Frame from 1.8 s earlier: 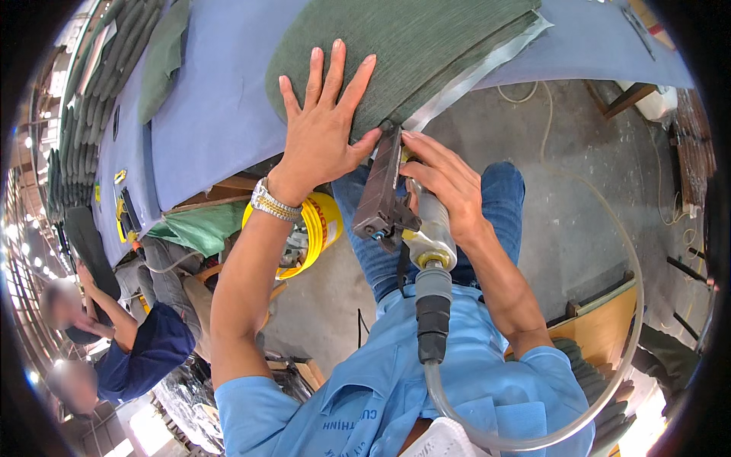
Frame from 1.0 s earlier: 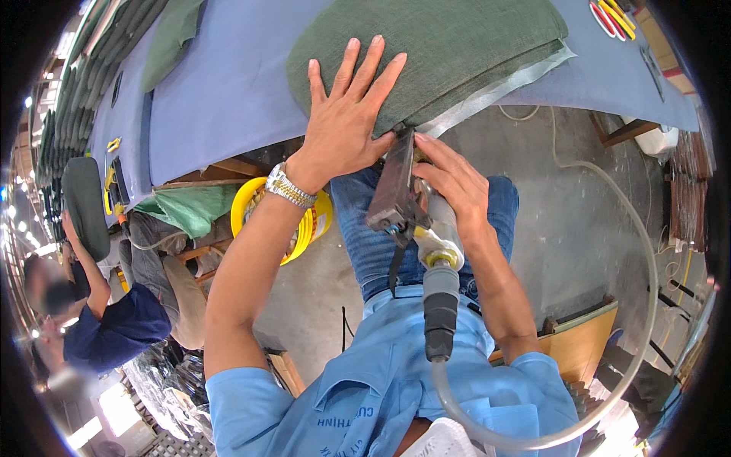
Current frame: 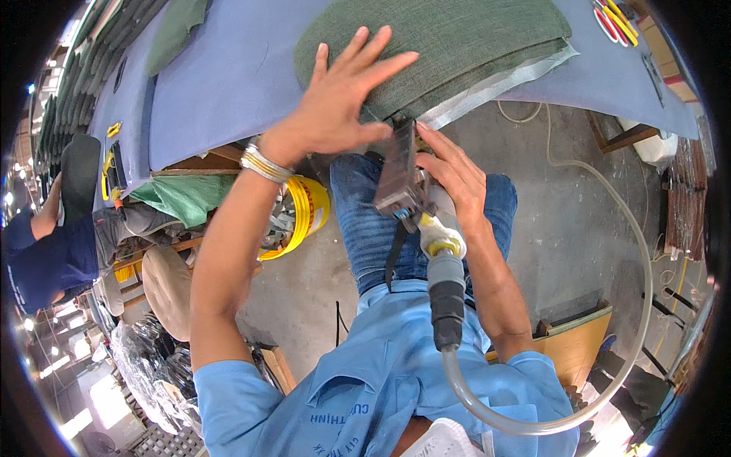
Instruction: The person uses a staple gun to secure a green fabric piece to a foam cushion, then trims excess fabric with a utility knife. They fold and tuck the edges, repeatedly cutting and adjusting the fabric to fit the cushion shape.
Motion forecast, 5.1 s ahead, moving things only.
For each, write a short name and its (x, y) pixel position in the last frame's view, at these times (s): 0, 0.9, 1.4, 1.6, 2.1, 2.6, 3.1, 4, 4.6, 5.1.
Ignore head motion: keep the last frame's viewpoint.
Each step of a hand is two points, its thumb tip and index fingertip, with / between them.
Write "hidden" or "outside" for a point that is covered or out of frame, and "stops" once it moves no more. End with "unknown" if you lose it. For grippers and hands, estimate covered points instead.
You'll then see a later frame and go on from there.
green fabric-covered cushion: (434, 51) (434, 55) (433, 37) (426, 43) (431, 32) (449, 27) (469, 21) (445, 41) (434, 40) (436, 36)
silver pneumatic staple gun: (420, 200) (409, 192) (477, 184) (537, 224) (631, 97) (596, 26) (605, 40) stops
left hand: (386, 119)/(410, 54) (392, 103)/(372, 27) (389, 78)/(367, 22) (380, 108)/(348, 54) (390, 124)/(362, 72) (402, 128)/(376, 57) (534, 68)/(543, 15) (302, 60)/(290, 54) (329, 120)/(279, 66) (336, 112)/(281, 63)
right hand: (416, 176)/(416, 156) (404, 176)/(405, 155) (437, 186)/(447, 159) (508, 226)/(524, 203) (627, 77)/(620, 74) (569, 10)/(556, 23) (541, 2)/(537, 16) (553, 9)/(550, 22) unknown

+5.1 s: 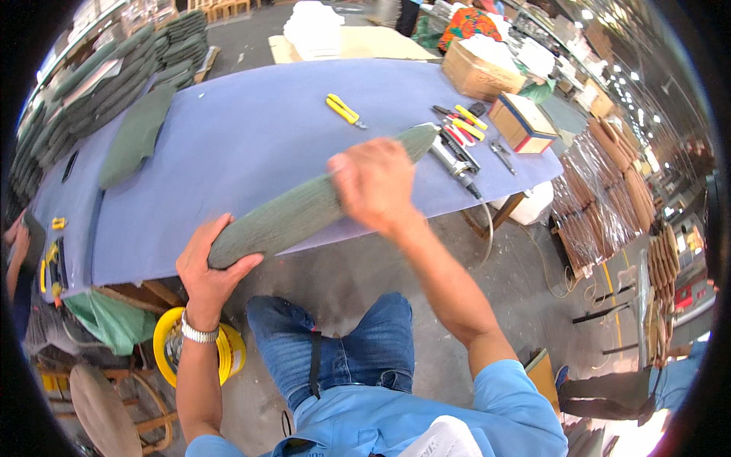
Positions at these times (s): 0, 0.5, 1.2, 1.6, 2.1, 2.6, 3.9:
green fabric-covered cushion: (320, 200) (310, 193) (394, 203) (384, 202) (265, 209) (255, 219) (257, 220)
large yellow utility knife: (344, 110) (344, 110) (344, 110) (344, 110) (344, 110) (342, 108) (276, 129)
left hand: (260, 255)/(227, 217) (256, 249)/(220, 215) (416, 294)/(379, 247) (384, 286)/(346, 240) (177, 258)/(190, 249) (154, 246)/(159, 247) (166, 290)/(161, 282)
right hand: (334, 164)/(344, 171) (330, 156)/(331, 156) (445, 178)/(431, 158) (401, 192)/(385, 164) (386, 202)/(381, 193) (352, 112)/(357, 105) (262, 131)/(263, 120)

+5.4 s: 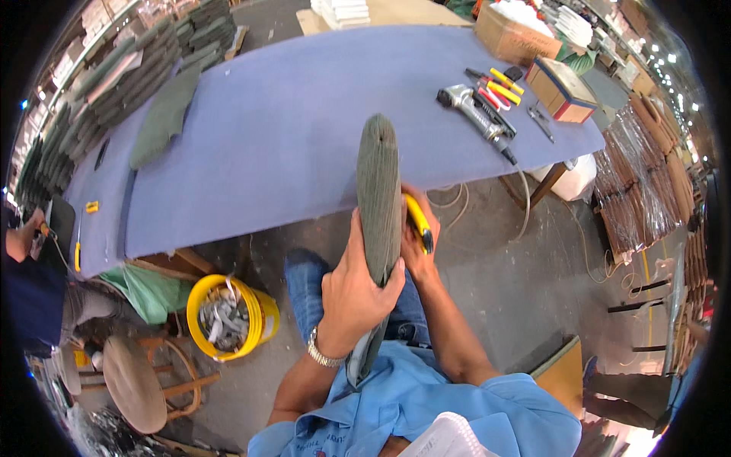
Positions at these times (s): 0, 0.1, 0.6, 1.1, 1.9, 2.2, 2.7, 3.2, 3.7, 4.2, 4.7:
green fabric-covered cushion: (378, 223) (371, 221) (379, 226) (368, 228) (366, 229) (365, 230) (363, 232) stops
large yellow utility knife: (418, 222) (414, 223) (450, 203) (470, 194) (469, 220) (461, 225) (453, 230) (459, 227) (458, 241) (459, 251) (476, 229)
left hand: (398, 268)/(352, 213) (398, 262)/(345, 208) (368, 236)/(356, 188) (347, 200)/(358, 182) (365, 193)/(353, 195) (362, 193)/(351, 196) (357, 193)/(344, 200) (356, 193)/(344, 202) (350, 197)/(341, 207) stops
right hand: (399, 199)/(401, 186) (398, 192)/(403, 176) (434, 174)/(434, 153) (444, 181)/(437, 150) (409, 222)/(414, 195) (396, 219)/(409, 192) (385, 218)/(403, 197) (395, 229)/(412, 207) (394, 238)/(409, 220) (395, 254)/(409, 236) (407, 243)/(423, 217)

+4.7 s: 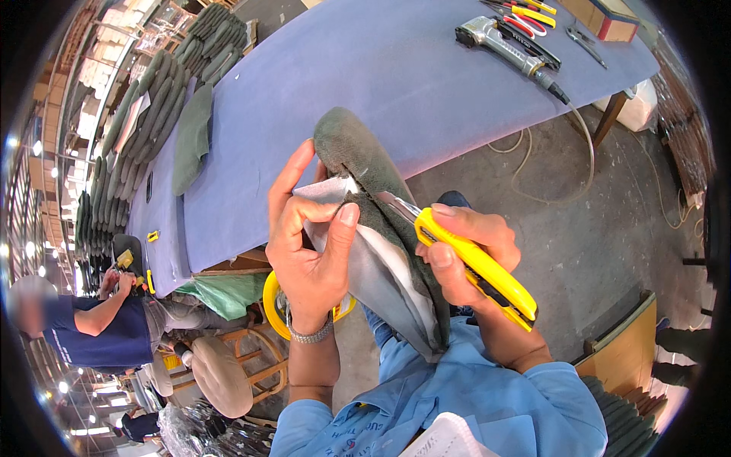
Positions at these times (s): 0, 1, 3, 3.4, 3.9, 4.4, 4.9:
green fabric-covered cushion: (379, 228) (373, 231) (402, 218) stops
large yellow utility knife: (471, 263) (461, 268) (398, 50) (416, 19) (434, 14) (409, 40) (410, 42)
red and black pliers: hidden hidden (493, 7) (492, 14) (491, 25) (488, 47) (477, 38)
left hand: (350, 206)/(341, 214) (349, 227)/(330, 236) (400, 72)/(407, 69) (418, 39)/(421, 50) (450, 47)/(442, 42) (409, 38)/(414, 57) (409, 40)/(411, 59)
right hand: (421, 247)/(434, 215) (413, 246)/(422, 216) (498, 11)/(506, 13) (549, 13)/(549, 5) outside (485, 60)/(475, 24) (474, 61)/(475, 25)

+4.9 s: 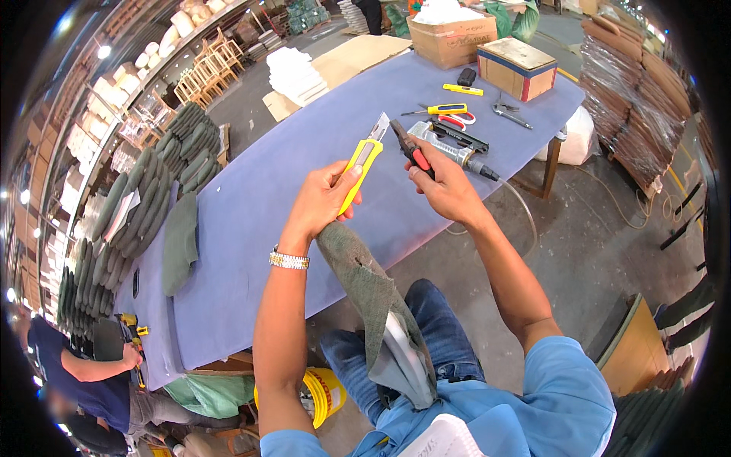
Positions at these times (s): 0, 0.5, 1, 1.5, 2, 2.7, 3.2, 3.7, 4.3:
large yellow utility knife: (362, 167) (363, 167) (364, 168) (366, 175) (337, 166) (459, 161) (442, 148) (431, 165) (281, 216)
red and black pliers: (412, 151) (410, 152) (408, 152) (416, 175) (497, 199) (579, 193) (567, 152) (493, 128) (491, 143)
left hand: (361, 166)/(364, 180) (363, 166)/(365, 182) (362, 167)/(366, 179) (363, 174)/(367, 185) (331, 170)/(343, 174) (457, 163)/(448, 167) (445, 153)/(437, 156) (429, 176)/(422, 164) (278, 233)/(297, 227)
right hand: (412, 172)/(410, 140) (409, 172)/(408, 142) (407, 172)/(409, 142) (403, 177)/(401, 160) (489, 204)/(491, 181) (576, 197)/(579, 191) (562, 148)/(561, 148) (494, 137)/(496, 130) outside

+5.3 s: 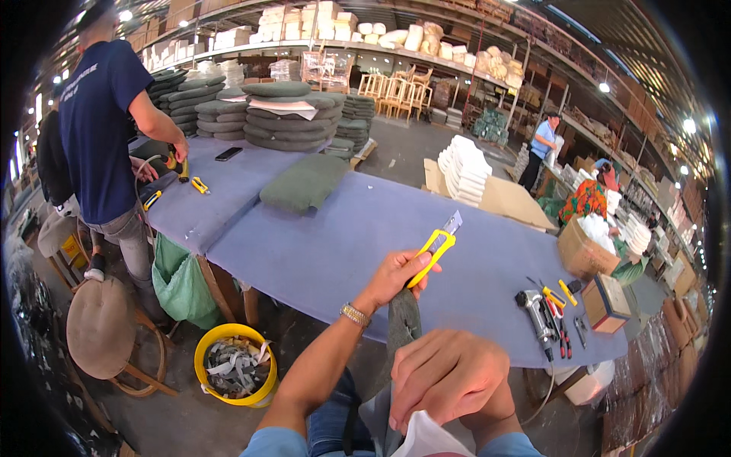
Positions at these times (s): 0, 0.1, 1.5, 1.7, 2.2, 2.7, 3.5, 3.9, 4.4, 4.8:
green fabric-covered cushion: (400, 337) (400, 337) (400, 337) (400, 337) (412, 370) (409, 371) (401, 369) stops
large yellow utility knife: (433, 251) (434, 250) (515, 278) (551, 303) (531, 354) (514, 385) (475, 395) (472, 398) (468, 401) (468, 407)
left hand: (428, 254)/(438, 272) (424, 254)/(433, 272) (499, 328)/(497, 287) (452, 358)/(460, 335) (447, 350)/(453, 338) (452, 358)/(444, 349) (445, 348)/(427, 351) (442, 349)/(425, 353) stops
right hand: (423, 436)/(421, 421) (438, 415)/(434, 402) (506, 276)/(525, 242) (556, 306)/(544, 269) (565, 385)/(534, 325) (514, 399)/(511, 368) (457, 387)/(474, 370) (454, 388)/(469, 374) (451, 391)/(466, 379) (450, 397)/(464, 385)

